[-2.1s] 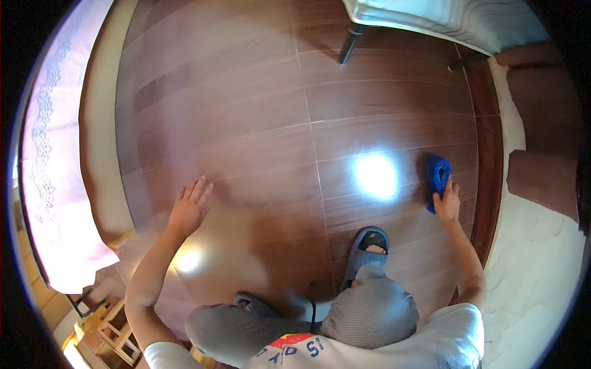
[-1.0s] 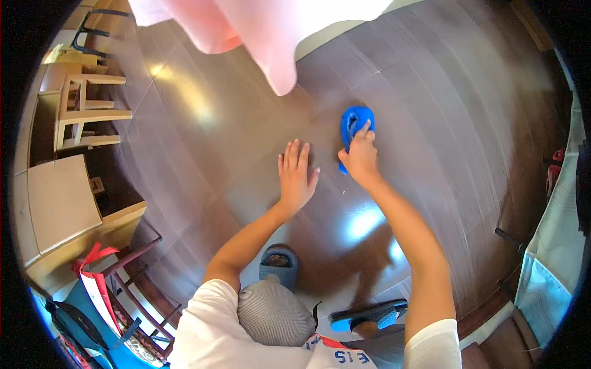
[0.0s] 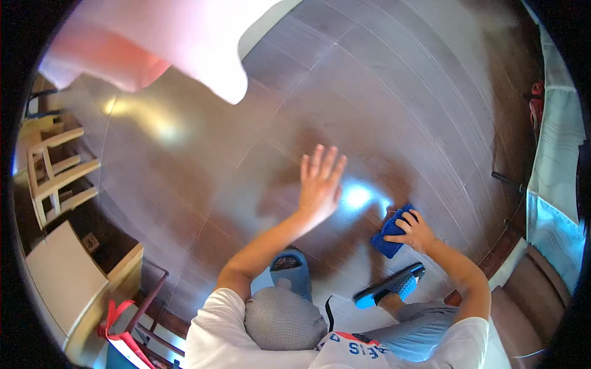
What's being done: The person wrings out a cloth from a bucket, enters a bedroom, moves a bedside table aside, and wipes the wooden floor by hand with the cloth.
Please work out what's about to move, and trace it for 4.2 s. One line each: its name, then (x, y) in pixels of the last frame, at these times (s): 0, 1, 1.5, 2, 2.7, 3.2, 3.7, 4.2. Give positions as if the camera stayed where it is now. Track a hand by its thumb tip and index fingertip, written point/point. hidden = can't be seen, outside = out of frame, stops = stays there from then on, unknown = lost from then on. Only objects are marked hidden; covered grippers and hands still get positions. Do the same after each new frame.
blue cloth: (392, 232) (401, 233) (438, 260) (431, 305) (464, 279) (411, 320) (384, 336) (391, 326)
left hand: (339, 186)/(343, 158) (366, 237)/(390, 218) (366, 237)/(388, 213) (410, 262)/(436, 246) (406, 260)/(435, 245) (406, 261)/(433, 245) (403, 257)/(434, 242) (403, 257)/(434, 243)
right hand: (402, 236)/(387, 241) (399, 239)/(388, 239) (433, 267)/(430, 264) (425, 311)/(432, 305) (459, 286)/(466, 278) (407, 325)/(414, 319) (379, 340)/(387, 337) (390, 324)/(387, 328)

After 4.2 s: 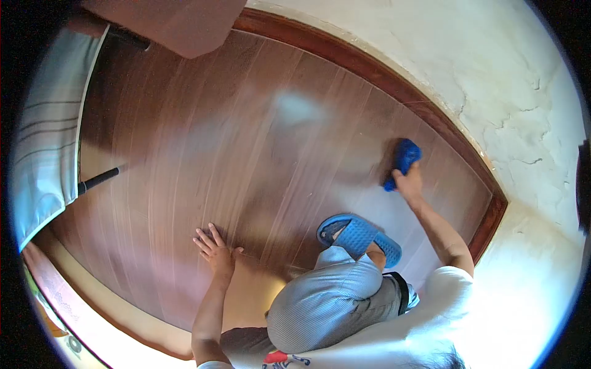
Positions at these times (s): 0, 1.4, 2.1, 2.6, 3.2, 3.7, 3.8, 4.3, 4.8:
blue cloth: (404, 161) (255, 193) (360, 188) (285, 183) (153, 177) (240, 217) (264, 222) (360, 183) (396, 194)
right hand: (395, 171)/(408, 164) (266, 206)/(265, 180) (368, 188)/(352, 186) (299, 190)/(280, 189) (159, 177)/(154, 169) (246, 212)/(233, 214) (269, 218)/(260, 219) (365, 186)/(352, 186) (408, 198)/(392, 192)

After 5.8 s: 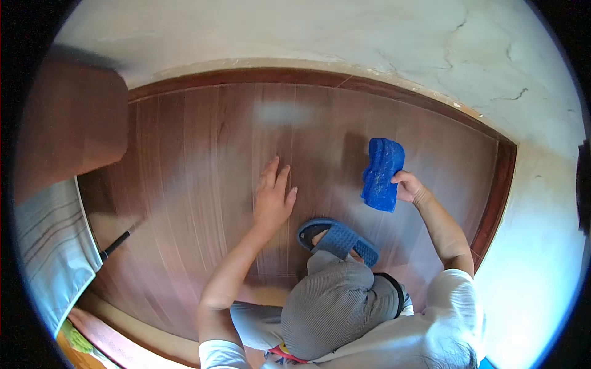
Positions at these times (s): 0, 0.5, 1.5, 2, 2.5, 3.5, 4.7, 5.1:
blue cloth: (382, 174) (380, 121) (391, 165) (425, 142) (369, 180) (371, 185) (354, 181) (337, 180)
left hand: (294, 191)/(288, 167) (271, 203)/(262, 171) (271, 197)/(261, 171) (187, 188)/(179, 169) (259, 193)/(257, 176) (267, 206)/(267, 193) (296, 178)/(293, 172) (290, 180)/(288, 179)
right hand: (392, 181)/(374, 172) (393, 131)/(377, 118) (391, 186)/(405, 167) (430, 153)/(438, 137) (379, 190)/(362, 178) (361, 193)/(374, 185) (362, 185)/(348, 180) (345, 183)/(330, 181)

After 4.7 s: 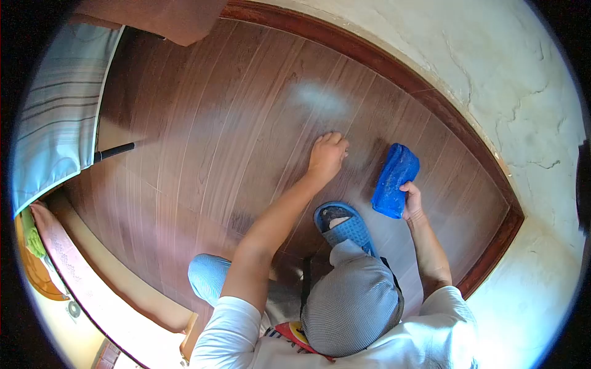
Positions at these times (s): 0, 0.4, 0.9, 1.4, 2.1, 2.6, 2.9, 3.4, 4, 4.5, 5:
blue cloth: (394, 181) (383, 173) (272, 145) outside hidden hidden hidden hidden outside outside outside
left hand: (346, 155)/(346, 148) (340, 154)/(339, 152) (177, 273)/(175, 273) outside outside outside outside outside outside outside outside
right hand: (401, 187)/(388, 179) (390, 178)/(375, 171) (291, 148)/(263, 138) unknown

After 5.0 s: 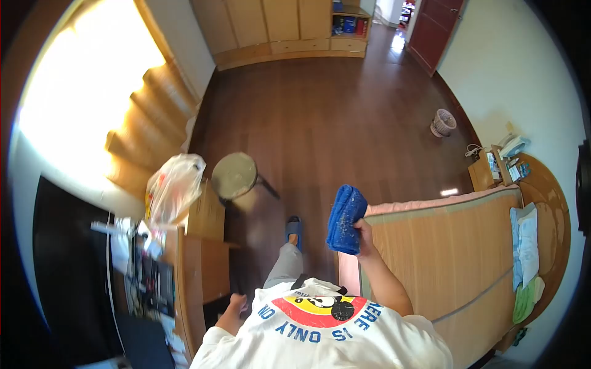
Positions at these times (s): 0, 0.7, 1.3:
blue cloth: (346, 220) (400, 114) (403, 51)
left hand: (246, 295)/(245, 298) (318, 90)/(315, 92) (316, 78)/(313, 79)
right hand: (355, 223)/(339, 212) (403, 114)/(398, 113) (405, 51)/(400, 52)

